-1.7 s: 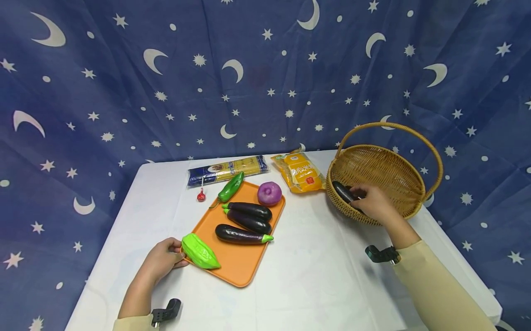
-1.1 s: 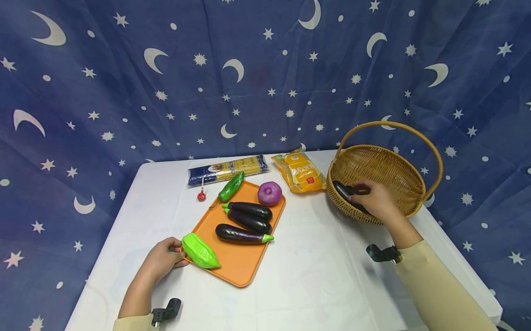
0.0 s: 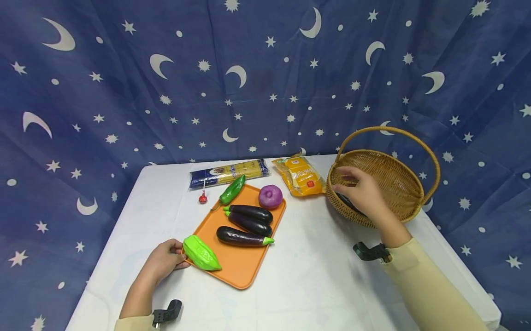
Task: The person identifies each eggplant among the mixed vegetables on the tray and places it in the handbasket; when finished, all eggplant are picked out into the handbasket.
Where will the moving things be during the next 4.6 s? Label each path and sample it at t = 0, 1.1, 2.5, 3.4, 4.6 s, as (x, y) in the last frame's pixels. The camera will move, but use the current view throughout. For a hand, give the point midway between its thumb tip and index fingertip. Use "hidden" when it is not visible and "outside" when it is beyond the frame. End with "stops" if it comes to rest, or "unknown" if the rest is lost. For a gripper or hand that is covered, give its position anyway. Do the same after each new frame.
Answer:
right hand: (335, 179) (295, 185) (259, 208) (241, 229) (233, 239)

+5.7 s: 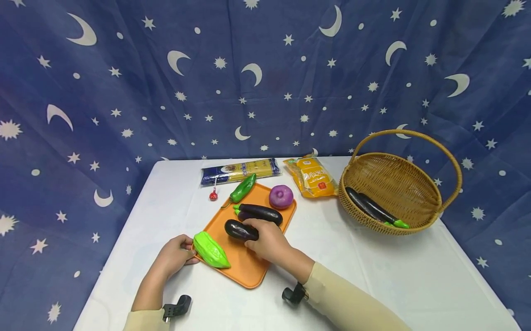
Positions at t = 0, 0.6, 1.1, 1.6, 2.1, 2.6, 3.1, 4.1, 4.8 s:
dark purple eggplant: (250, 233) (255, 221) (263, 215) (269, 210) (277, 200) (286, 193) (298, 184) (324, 176) (345, 174)
right hand: (244, 234) (249, 223) (257, 216) (265, 210) (274, 201) (285, 194) (297, 185) (322, 178) (343, 175)

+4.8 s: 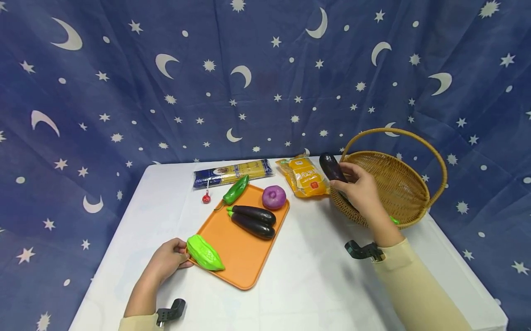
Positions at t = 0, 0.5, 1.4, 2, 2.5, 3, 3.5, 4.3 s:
dark purple eggplant: (335, 173) (356, 175) (371, 184) (369, 192) (367, 196) (366, 198) stops
right hand: (334, 173) (354, 176) (368, 185) (366, 191) (365, 195) (365, 197) (368, 184) (353, 174)

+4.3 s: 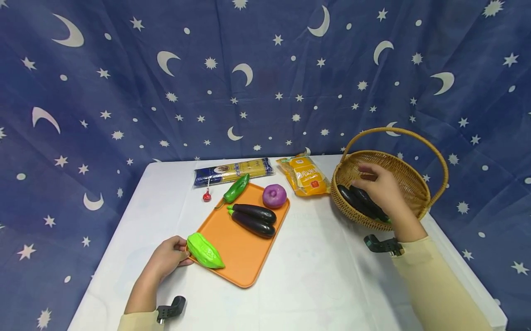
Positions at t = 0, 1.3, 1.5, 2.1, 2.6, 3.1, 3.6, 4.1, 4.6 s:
right hand: (354, 174) (311, 175) (303, 178) (282, 191) (264, 206) (252, 218) (246, 226) stops

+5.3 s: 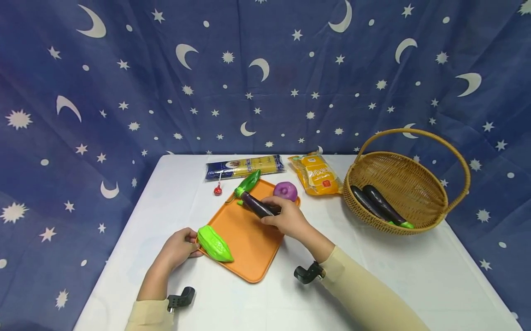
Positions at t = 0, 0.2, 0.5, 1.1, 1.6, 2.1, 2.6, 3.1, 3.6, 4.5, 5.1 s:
dark purple eggplant: (258, 207) (264, 203) (270, 196) (289, 182) (299, 180) (305, 177) (315, 175) (330, 173) (342, 172) (361, 173) (373, 178)
right hand: (260, 210) (265, 206) (273, 200) (291, 186) (300, 183) (306, 180) (316, 179) (330, 177) (343, 176) (361, 177) (373, 183)

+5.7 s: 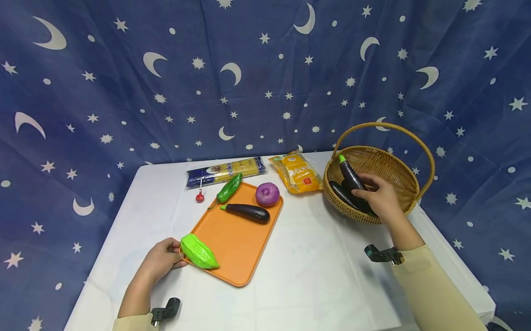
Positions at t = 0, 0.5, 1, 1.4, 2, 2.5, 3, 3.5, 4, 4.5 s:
right hand: (355, 183) (356, 186) (355, 188) (354, 189) (357, 179) (348, 173) (332, 170) (317, 170) (302, 173) (290, 175)

